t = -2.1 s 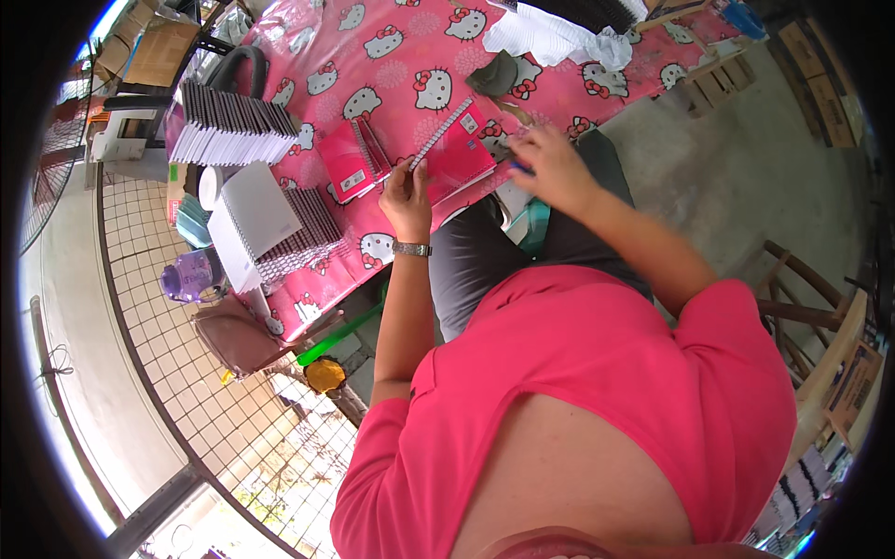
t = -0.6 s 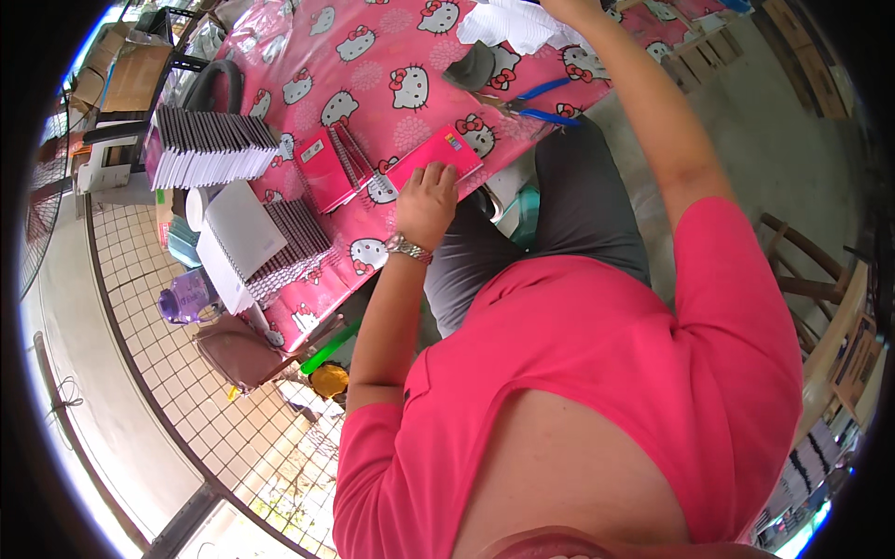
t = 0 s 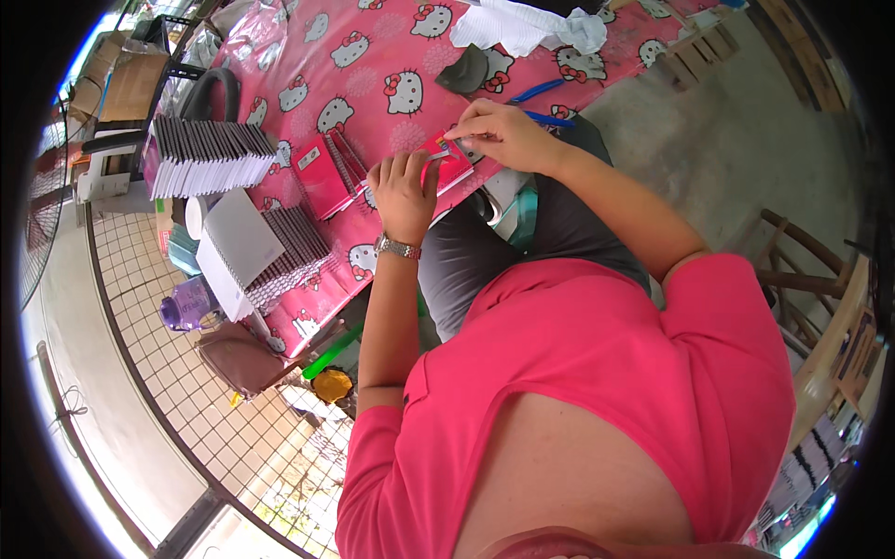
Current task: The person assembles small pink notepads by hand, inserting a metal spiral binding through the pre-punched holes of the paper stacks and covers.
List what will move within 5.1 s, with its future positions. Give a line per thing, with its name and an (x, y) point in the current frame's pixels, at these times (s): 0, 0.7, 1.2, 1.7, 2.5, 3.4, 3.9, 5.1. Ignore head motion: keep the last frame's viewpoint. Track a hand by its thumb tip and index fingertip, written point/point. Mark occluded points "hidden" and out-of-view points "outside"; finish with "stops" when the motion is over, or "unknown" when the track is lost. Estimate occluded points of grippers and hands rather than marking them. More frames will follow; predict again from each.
blue-handled pliers: (526, 106) (526, 106) (526, 106) (526, 106) (526, 106) (526, 106) (513, 107) (497, 125)
dark gray stone: (464, 70) (464, 70) (455, 77) (457, 108) (428, 146) (424, 116) (484, 45) (484, 45)
small pink notepad: (435, 165) (438, 163) (436, 162) (436, 160) (429, 170) (429, 159) (431, 140) (355, 171)
metal spiral binding: (441, 154) (441, 158) (438, 165) (436, 171) (429, 167) (429, 164) (425, 129) (355, 162)
left hand: (437, 161)/(426, 153) (445, 162)/(435, 145) (447, 163)/(440, 151) (438, 172)/(431, 161) (418, 175)/(400, 165) (409, 173)/(398, 161) (396, 162)/(393, 157) (329, 168)/(327, 160)
right hand: (470, 139)/(448, 132) (466, 157)/(456, 142) (452, 100)/(454, 78) (457, 128)/(445, 112) (441, 157)/(418, 154) (432, 134)/(421, 114) (523, 122)/(518, 84) (497, 145)/(483, 121)

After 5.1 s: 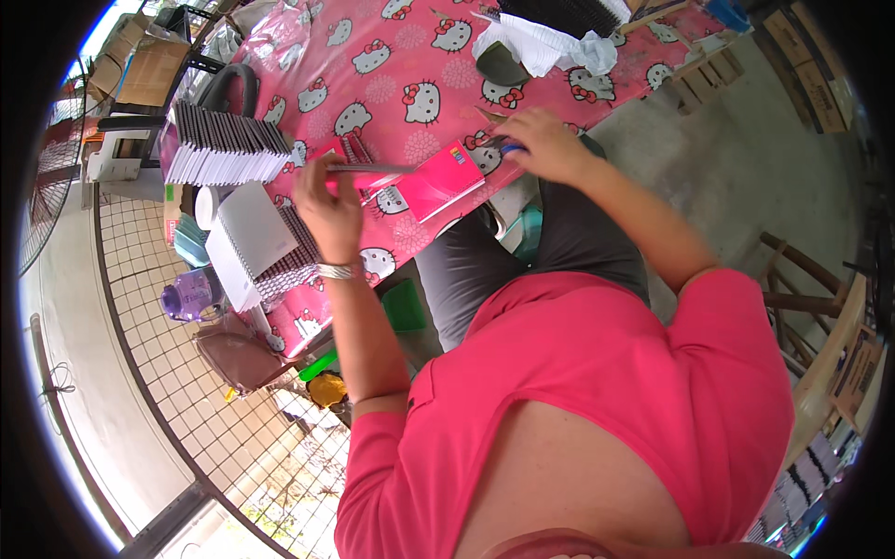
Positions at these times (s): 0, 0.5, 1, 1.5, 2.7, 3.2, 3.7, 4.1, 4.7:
blue-handled pliers: (508, 140) (531, 109) stops
dark gray stone: (501, 64) (501, 64) (501, 64) (501, 64) (501, 64) (471, 89) (468, 165) (477, 160) (464, 160)
small pink notepad: (369, 176) (336, 184) stops
left hand: (344, 171)/(343, 163) (456, 185)/(449, 159) (445, 184)/(446, 163) (448, 173)/(445, 161) (453, 181)/(448, 171) (455, 178)/(451, 166) (454, 183)/(440, 174) (469, 187)/(448, 168) (451, 181)/(436, 168)
right hand: (506, 159)/(494, 136) (541, 20)/(548, 14) (529, 8)/(528, 5) (476, 42)/(469, 35) (456, 101)/(469, 80) (476, 108)/(473, 87) (466, 159)/(449, 152) (484, 161)/(452, 161) (466, 163)/(440, 158)

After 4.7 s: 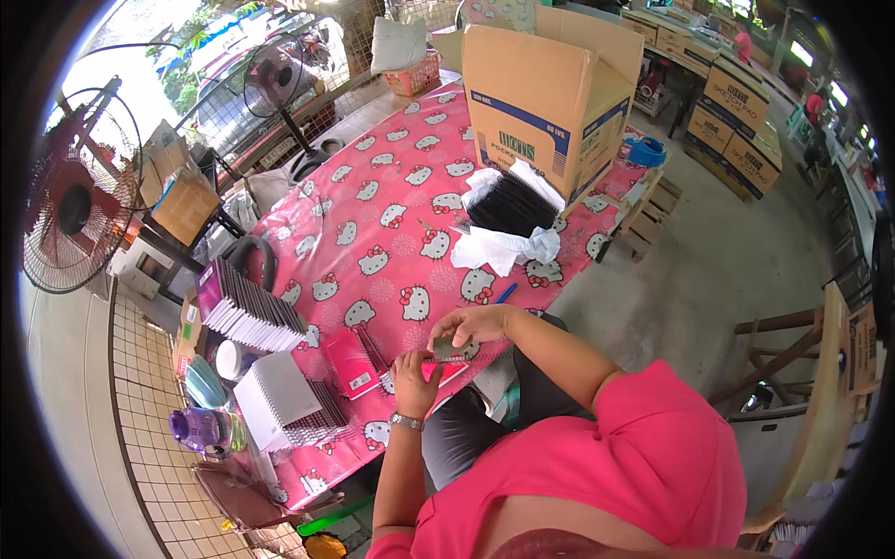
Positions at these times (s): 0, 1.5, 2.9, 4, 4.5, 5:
blue-handled pliers: (503, 298) (503, 298) (440, 387) (458, 328) stops
dark gray stone: (450, 347) (441, 289) stops
small pink notepad: (445, 366) (422, 367) (432, 344) (345, 362) stops
small pink notepad: hidden hidden hidden (428, 360) (460, 372) (462, 369)
metal spiral binding: (445, 361) (415, 362) (424, 338) (360, 355) stops
left hand: (440, 365)/(428, 355) (425, 360)/(414, 355) (411, 368)/(408, 358) (447, 379)/(443, 363) (443, 386)/(446, 363) (440, 373)/(440, 352)
right hand: (451, 349)/(431, 347) (448, 362)/(432, 351) (437, 383)/(434, 374) (484, 182)/(479, 176) (486, 323)/(473, 316) (475, 335)/(461, 332)

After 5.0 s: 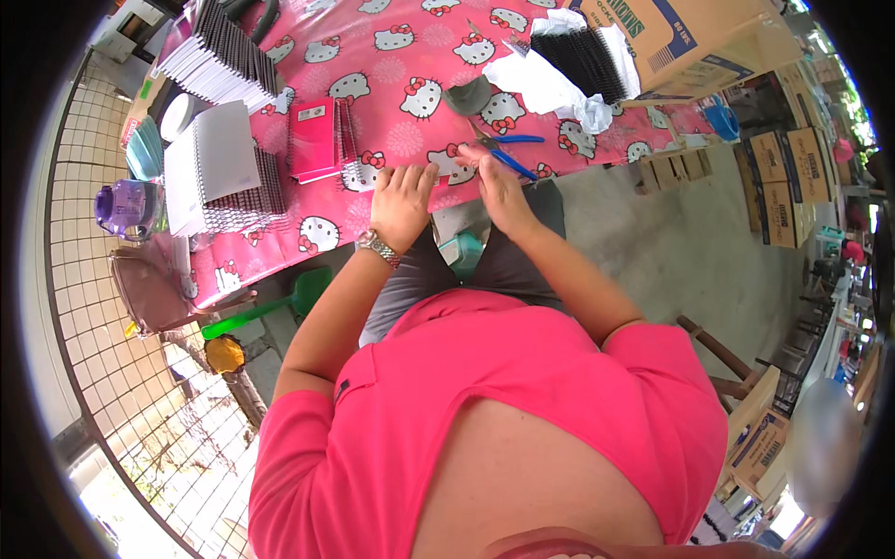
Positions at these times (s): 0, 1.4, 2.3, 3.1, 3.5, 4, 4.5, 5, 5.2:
blue-handled pliers: (501, 148) (501, 148) (501, 148) (501, 148) (501, 148) (501, 148) (498, 160) (405, 203) (405, 205)
dark gray stone: (468, 96) (468, 96) (460, 169) (443, 169) (431, 165) (485, 109) (475, 111) stops
small pink notepad: (445, 194) (455, 194) (444, 191) (439, 189) (433, 185) (430, 171) (427, 164) stops
metal spiral binding: hidden (457, 190) (442, 187) (439, 184) (433, 180) (429, 164) (425, 153) stops
left hand: (417, 188)/(429, 163) (440, 193)/(439, 181) (440, 198)/(427, 182) (420, 190)/(414, 173) (410, 188)/(406, 173) (405, 176)/(397, 165) (402, 174)/(392, 162) (394, 175)/(393, 164) (393, 177)/(394, 166)
right hand: (482, 163)/(464, 153) (458, 188)/(457, 171) (467, 189)/(441, 175) (463, 184)/(433, 166) (446, 182)/(416, 165) (477, 120)/(488, 86) (494, 175)/(517, 140) (422, 217)/(423, 174) (421, 215)/(418, 177)

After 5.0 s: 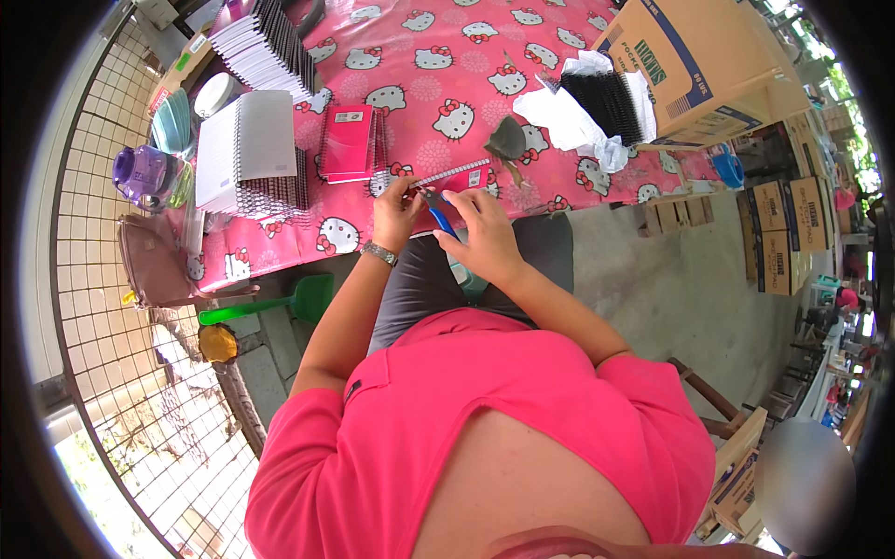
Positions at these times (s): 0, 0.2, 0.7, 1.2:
blue-handled pliers: (439, 214) (436, 216) (503, 196) (548, 176)
small pink notepad: (453, 182) (454, 181) (432, 148) (363, 142)
metal spiral binding: (452, 172) (452, 171) (435, 143) (386, 142)
left hand: (418, 190)/(418, 180) (417, 192)/(420, 182) (402, 143)/(407, 128) (341, 131)/(327, 126)
right hand: (444, 233)/(451, 191) (442, 231)/(446, 194) (497, 214)/(506, 180) (438, 158)/(443, 145)

